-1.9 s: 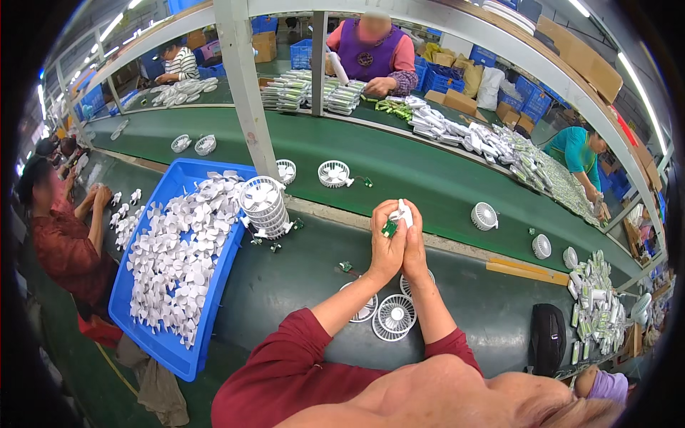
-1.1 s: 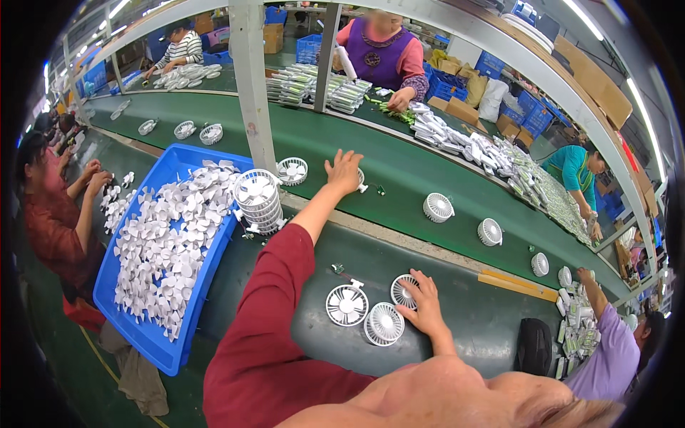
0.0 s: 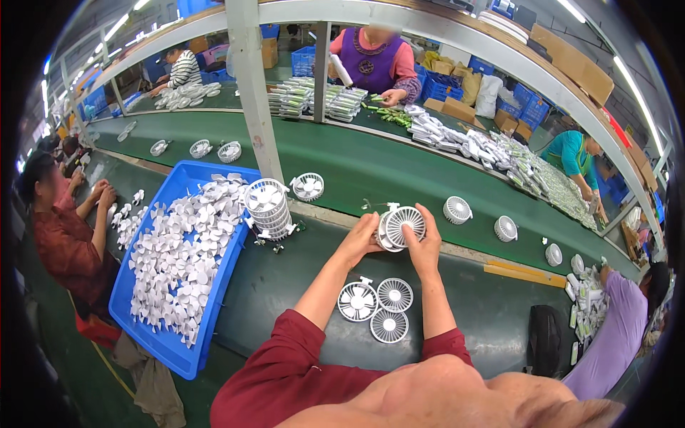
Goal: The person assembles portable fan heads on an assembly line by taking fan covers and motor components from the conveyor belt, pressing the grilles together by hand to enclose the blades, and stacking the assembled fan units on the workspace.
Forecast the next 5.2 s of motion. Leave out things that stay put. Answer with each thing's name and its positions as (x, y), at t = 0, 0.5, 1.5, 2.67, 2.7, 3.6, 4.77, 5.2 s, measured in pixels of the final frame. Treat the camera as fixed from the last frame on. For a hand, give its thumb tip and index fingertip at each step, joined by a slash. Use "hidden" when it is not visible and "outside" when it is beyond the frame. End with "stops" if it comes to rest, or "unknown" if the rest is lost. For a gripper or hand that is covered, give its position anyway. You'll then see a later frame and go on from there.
white fan housing with blades: (392, 230) (381, 228) (435, 217) stops
white fan housing with blades: (308, 186) (308, 186) (336, 194) (363, 207) (359, 208) (376, 218) (405, 237) (437, 218)
round white fan grille: (406, 226) (383, 230) (437, 216) stops
round white fan grille: (394, 294) (394, 294) (394, 294) (394, 294) (385, 302) (402, 281) (401, 238) (440, 218)
left hand: (372, 214)/(382, 219) (363, 213)/(384, 215) (357, 207)/(349, 191) (351, 203)/(356, 200) (346, 204)/(354, 201) (353, 209)/(369, 205) (401, 247)/(393, 224) (384, 238)/(384, 224)
right hand: (405, 227)/(417, 206) (369, 246)/(389, 212) (418, 239)/(432, 221) (366, 311)/(364, 289) (368, 311)/(366, 289) (404, 288)/(406, 277) (411, 239)/(391, 231) (433, 219)/(443, 211)

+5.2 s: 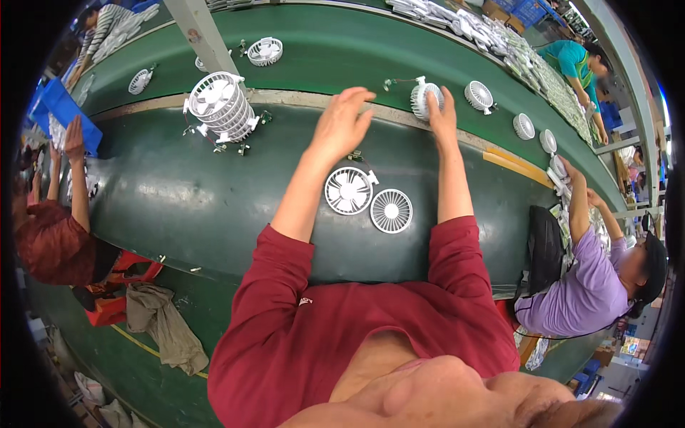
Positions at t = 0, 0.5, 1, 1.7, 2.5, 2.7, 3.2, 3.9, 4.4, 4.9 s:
white fan housing with blades: (425, 101) (487, 118) stops
white fan housing with blades: (349, 190) (349, 192) (394, 138) (374, 125) (423, 87) (440, 85) (503, 96) stops
round white fan grille: (429, 101) (488, 117) stops
round white fan grille: (391, 211) (387, 218) (433, 153) (374, 124) (423, 86) (440, 83) (505, 95) stops
left hand: (372, 116)/(370, 98) (350, 170)/(351, 162) (360, 116)/(362, 112) (341, 95)/(361, 98) (355, 116)/(351, 104) (359, 117)/(357, 106) (357, 112)/(359, 108) (356, 114)/(356, 108) (368, 119)/(366, 112) (374, 117)/(372, 110)
right hand: (429, 96)/(440, 88) (379, 241)/(377, 204) (406, 146)/(409, 129) (354, 137)/(376, 95) (402, 90)/(424, 73) (401, 104)/(413, 87) (385, 101)/(385, 95) (383, 97)/(381, 92) (391, 100)/(391, 97) (396, 100)/(394, 97)

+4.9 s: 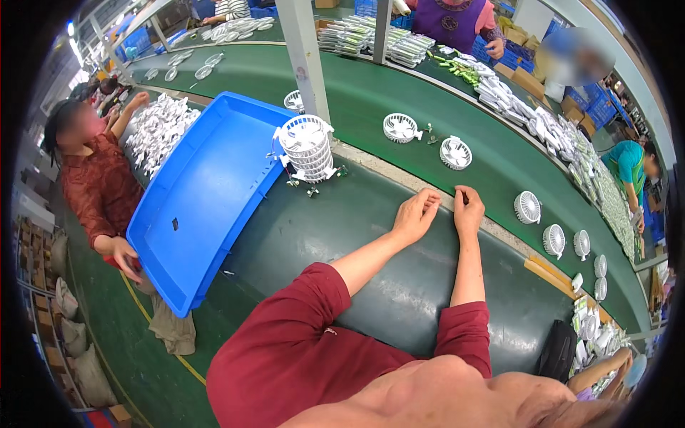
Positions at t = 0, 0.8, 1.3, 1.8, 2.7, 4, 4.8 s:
white fan housing with blades: (455, 153) (455, 153) (473, 164) (431, 136) (350, 102) (367, 187) (367, 187)
white fan housing with blades: (399, 128) (399, 128) (399, 128) (408, 141) (344, 110) (365, 202) (365, 202)
left hand: (436, 204)/(436, 197) (436, 206)/(437, 199) (436, 211)/(438, 210) (440, 210)/(442, 209) (448, 221)/(450, 224) (430, 207)/(430, 202) outside
right hand: (460, 192)/(459, 188) (459, 192)/(460, 188) (464, 176)/(480, 159) (433, 155)/(447, 133) (343, 130)/(350, 98) (462, 231)/(467, 226) (463, 233)/(467, 227)

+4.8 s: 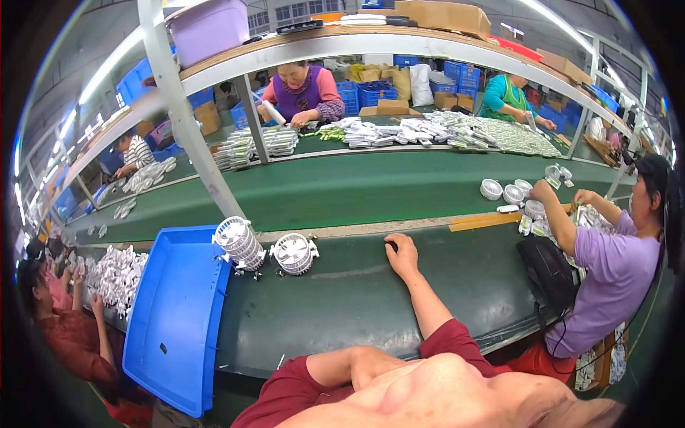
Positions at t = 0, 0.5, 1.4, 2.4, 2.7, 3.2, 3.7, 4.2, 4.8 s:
left hand: (382, 403)/(391, 399) (366, 400)/(377, 395) (375, 394)/(381, 395) (358, 394)/(368, 390) (364, 389)/(374, 384) (366, 393)/(376, 386) (363, 397)/(375, 388) (363, 399)/(375, 390) (373, 402)/(386, 392)

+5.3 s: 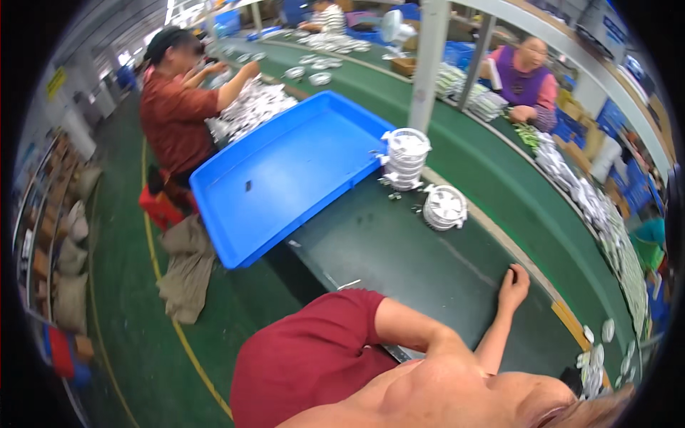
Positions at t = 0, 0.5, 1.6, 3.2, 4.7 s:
left hand: (428, 411)/(440, 405) (462, 353)/(455, 346) (460, 369)/(473, 357) (515, 298)/(526, 285) (413, 410)/(415, 407)

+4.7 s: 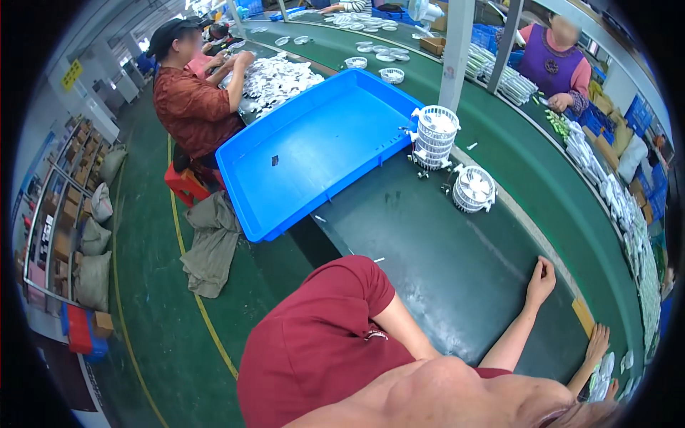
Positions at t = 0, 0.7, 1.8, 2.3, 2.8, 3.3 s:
right hand: (541, 261)/(541, 257) (541, 262)/(541, 258) (538, 262)/(538, 259) (538, 264)/(538, 262) (585, 386)/(607, 347) (565, 399)/(559, 402)

